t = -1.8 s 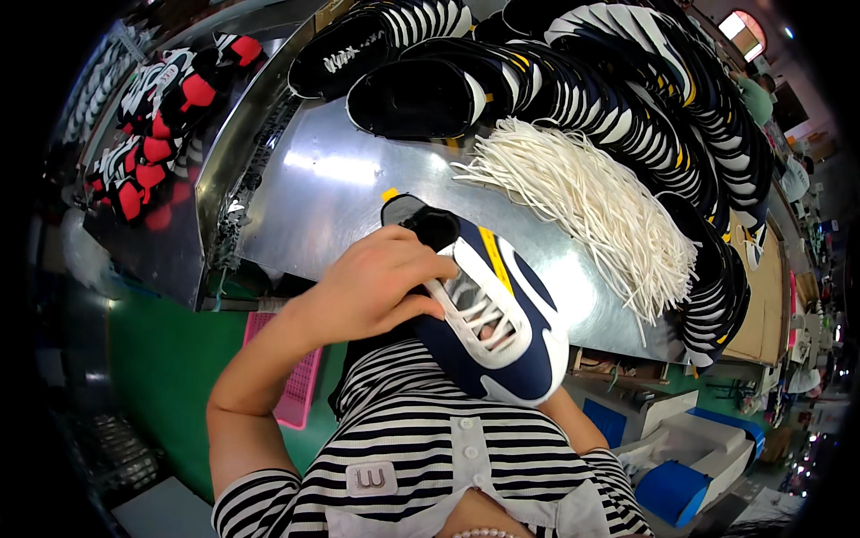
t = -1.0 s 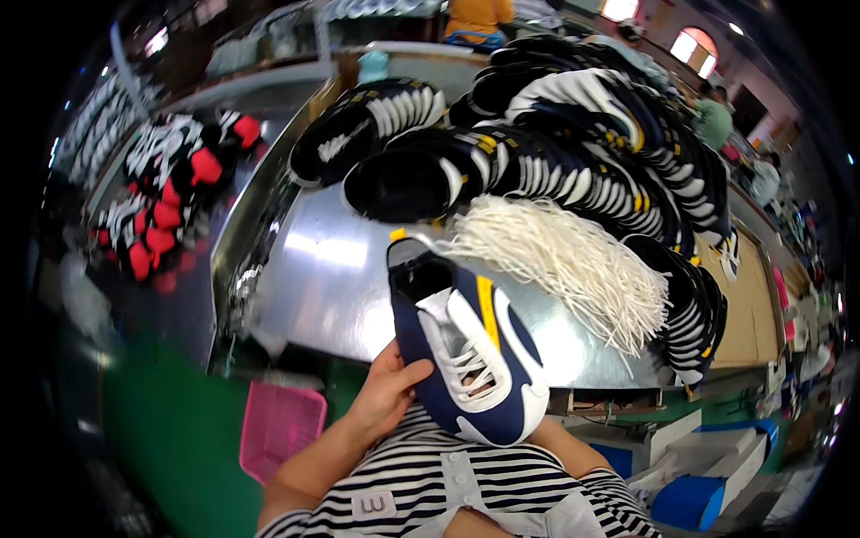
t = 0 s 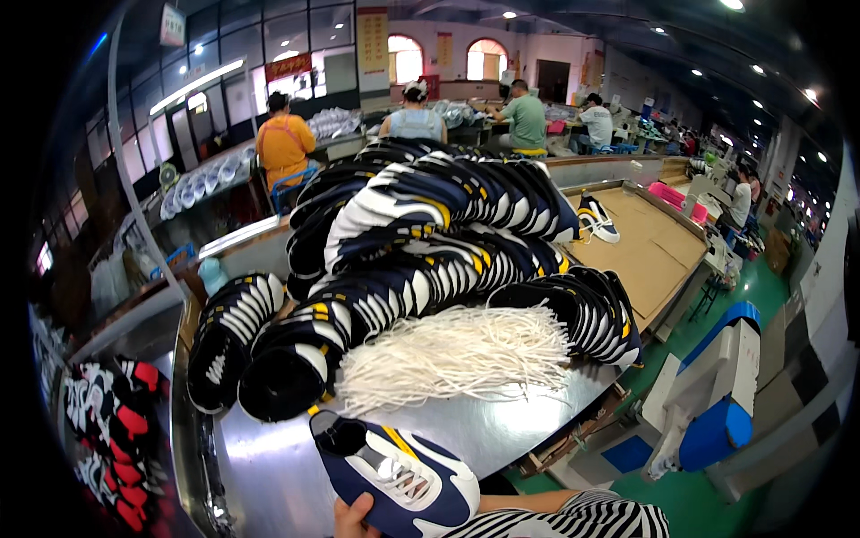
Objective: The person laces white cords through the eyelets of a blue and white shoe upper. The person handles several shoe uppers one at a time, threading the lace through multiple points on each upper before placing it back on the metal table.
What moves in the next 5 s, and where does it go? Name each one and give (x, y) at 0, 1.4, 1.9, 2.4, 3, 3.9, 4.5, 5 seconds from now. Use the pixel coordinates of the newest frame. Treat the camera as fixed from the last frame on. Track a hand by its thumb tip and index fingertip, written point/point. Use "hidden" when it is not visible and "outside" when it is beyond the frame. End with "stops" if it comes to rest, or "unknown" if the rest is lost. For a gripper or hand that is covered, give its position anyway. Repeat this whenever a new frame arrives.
navy and white laced shoe upper: (396, 477) (213, 383) stops
navy and white shoe upper: (282, 383) (262, 414) (338, 457) (372, 475) (359, 469) (368, 483) (349, 463) (345, 475)
white shoelace: hidden (357, 378) (428, 479) (401, 495) (406, 478) (402, 489) (385, 487) (378, 491)
small lacing awl: hidden (366, 372) hidden hidden (405, 451) (422, 459) hidden hidden
left hand: (367, 494)/(366, 472) (234, 430)/(225, 427) (325, 468)/(316, 457) (348, 450)/(360, 449) (376, 460)/(386, 455) (388, 476)/(388, 469) (355, 471)/(363, 466) (353, 473)/(350, 464)
right hand: (402, 483)/(389, 480) (355, 380)/(356, 376) (541, 419)/(530, 423) (365, 447)/(366, 449) (391, 458)/(390, 459) (407, 463)/(408, 463) (412, 449)/(414, 429) (390, 438)/(397, 416)

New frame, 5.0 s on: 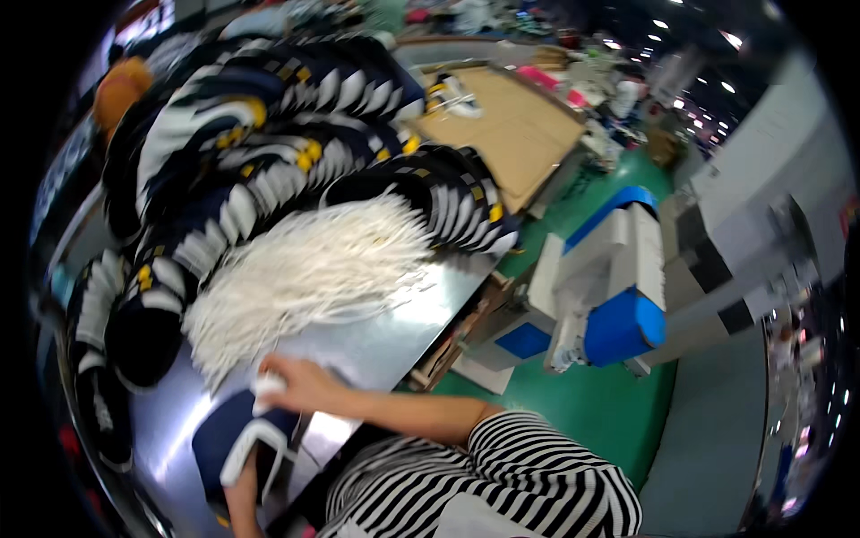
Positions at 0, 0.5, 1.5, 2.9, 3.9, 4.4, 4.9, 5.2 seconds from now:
navy and white shoe upper: (246, 451) (234, 406) (245, 432) (264, 431) stops
white shoelace: (285, 455) (283, 419) (326, 448) (267, 401) (255, 398) (251, 397) stops
small lacing awl: hidden (298, 409) (358, 406) (312, 422) (296, 417) (288, 413) (287, 412) (293, 407)
left hand: (252, 445)/(246, 434) (271, 438)/(260, 425) (268, 449)/(257, 437) (286, 411)/(273, 438) (275, 413)/(271, 436) (276, 411)/(266, 426) (265, 406)/(264, 423) (265, 411)/(269, 421)
right hand: (266, 396)/(266, 365) (284, 424)/(290, 424) (354, 420)/(355, 427) (306, 425)/(311, 422) (297, 422)/(300, 410) (290, 418)/(294, 404) stops

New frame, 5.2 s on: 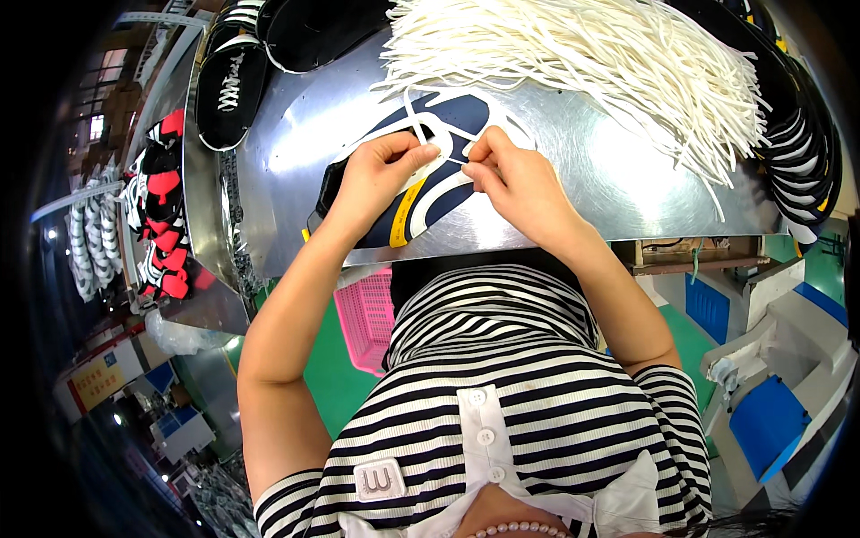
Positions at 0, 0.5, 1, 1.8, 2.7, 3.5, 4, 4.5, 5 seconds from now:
navy and white shoe upper: (417, 165) (416, 172) (416, 167) (414, 178) (375, 157) (403, 150) (400, 159) (408, 164) (396, 162)
white shoelace: (419, 128) (435, 138) (445, 136) (459, 139) (453, 213) (448, 208) (454, 216) (454, 221) (445, 219)
small lacing awl: (473, 165) (470, 144) (480, 150) (474, 174) (570, 148) (529, 123) (528, 145) (530, 158) (524, 159)
left hand: (433, 150)/(429, 164) (456, 181)/(438, 170) (458, 179)/(444, 167) (454, 194)/(455, 164) (404, 204)/(414, 180) (398, 147)/(401, 145) (414, 165)/(416, 158) (412, 188)/(413, 185) (376, 173)/(370, 172)
right hand: (465, 171)/(477, 159) (443, 152)/(455, 150) (454, 158)/(462, 150) (460, 177)/(479, 160) (540, 164)/(542, 141) (485, 128)/(506, 113) (485, 158)/(506, 147) (488, 164)/(506, 153) (477, 163)/(497, 151)

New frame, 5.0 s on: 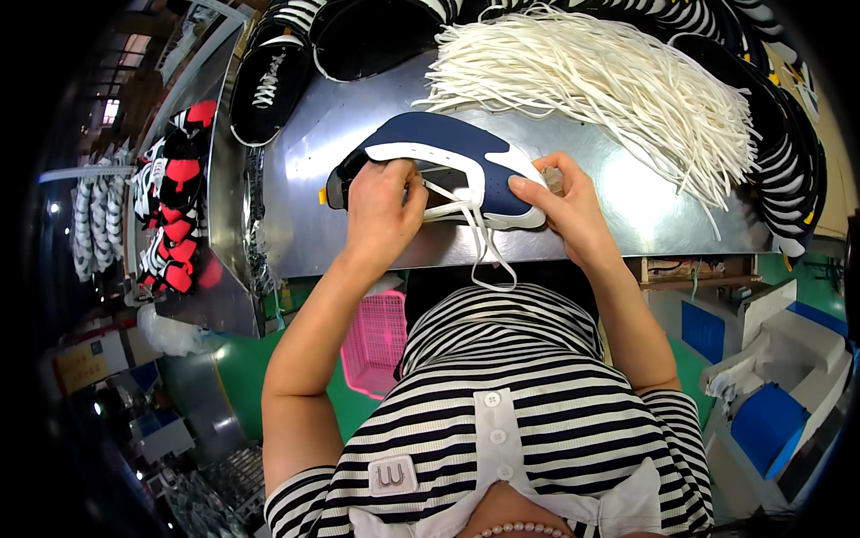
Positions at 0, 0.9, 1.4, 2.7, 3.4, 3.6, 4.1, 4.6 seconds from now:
navy and white shoe upper: (438, 171) (465, 155) (459, 193) stops
white shoelace: (477, 229) (488, 162) (492, 185) (498, 198) (502, 190) (505, 195) (500, 211) (490, 210)
small lacing awl: (552, 179) (614, 156) (526, 160) (517, 181) (529, 180) (534, 190) (511, 168) (490, 149)
left hand: (417, 180)/(412, 178) (462, 175)/(454, 166) (473, 157)/(480, 196) (487, 186)/(482, 175) (487, 184)/(481, 175) (486, 185)/(479, 177) (478, 189)/(484, 192) (489, 182)/(483, 176)
right hand: (512, 179)/(529, 171) (584, 155)/(576, 132) (498, 167)/(506, 144) (502, 185)/(510, 157) (514, 184)/(522, 167) (522, 191)/(529, 184) (506, 178)/(514, 157) (491, 155)/(495, 143)

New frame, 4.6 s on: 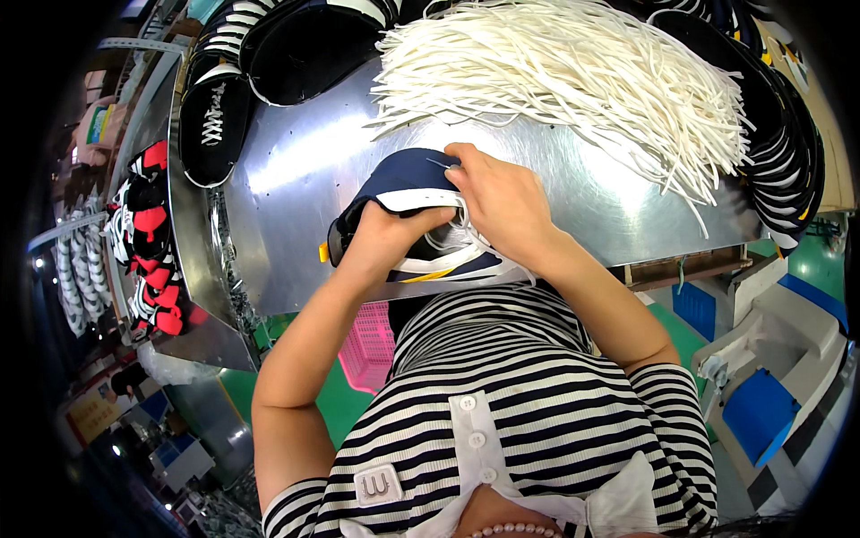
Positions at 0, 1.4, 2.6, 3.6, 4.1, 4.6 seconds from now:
navy and white shoe upper: (423, 215) (438, 214) (413, 240) (416, 229) (422, 219) (391, 185)
white shoelace: (457, 234) (456, 222) (440, 249) (447, 245) (441, 223) (427, 191)
small lacing awl: (449, 167) (478, 257) (453, 206) (469, 218) (499, 248) (521, 271)
left hand: (452, 206)/(446, 196) (453, 262)/(438, 251) (448, 266)/(397, 205) (421, 240)/(400, 201) (432, 294)/(399, 243) (418, 218)/(406, 207)
right hand: (451, 174)/(455, 158) (476, 259)/(489, 249) (430, 224)/(428, 214) (467, 230)/(471, 215) (474, 263)/(496, 242) (491, 278)/(492, 256)

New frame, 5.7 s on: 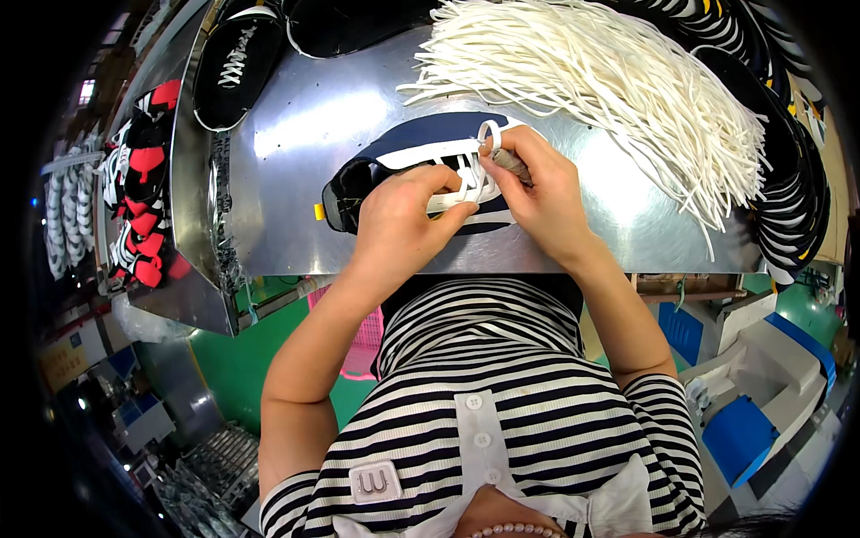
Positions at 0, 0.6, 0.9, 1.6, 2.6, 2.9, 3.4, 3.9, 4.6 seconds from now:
navy and white shoe upper: (427, 175) (440, 174) (428, 187) (439, 192) (426, 206) (444, 196) (420, 209) stops
white shoelace: (477, 164) (480, 169) (457, 168) (477, 175) (456, 238) (477, 223) (448, 221) (464, 222) (449, 218)
small lacing awl: (508, 161) (513, 219) (483, 209) (512, 231) (472, 210) (482, 211) (506, 213) (484, 180) (447, 172)
left hand: (471, 207)/(456, 190) (471, 213)/(454, 198) (466, 228)/(456, 214) (467, 227)/(455, 216) (442, 250)/(450, 239) (453, 253)/(454, 239) (424, 188)/(404, 154) (459, 204)/(426, 173) (433, 210)/(434, 180)
right hand: (488, 163)/(491, 147) (505, 220)/(513, 210) (474, 210)/(487, 195) (508, 238)/(513, 219) (468, 226)/(467, 207) (698, 41)/(686, 15) (487, 256)/(481, 244) (460, 190)/(460, 177) (463, 207)/(461, 175)

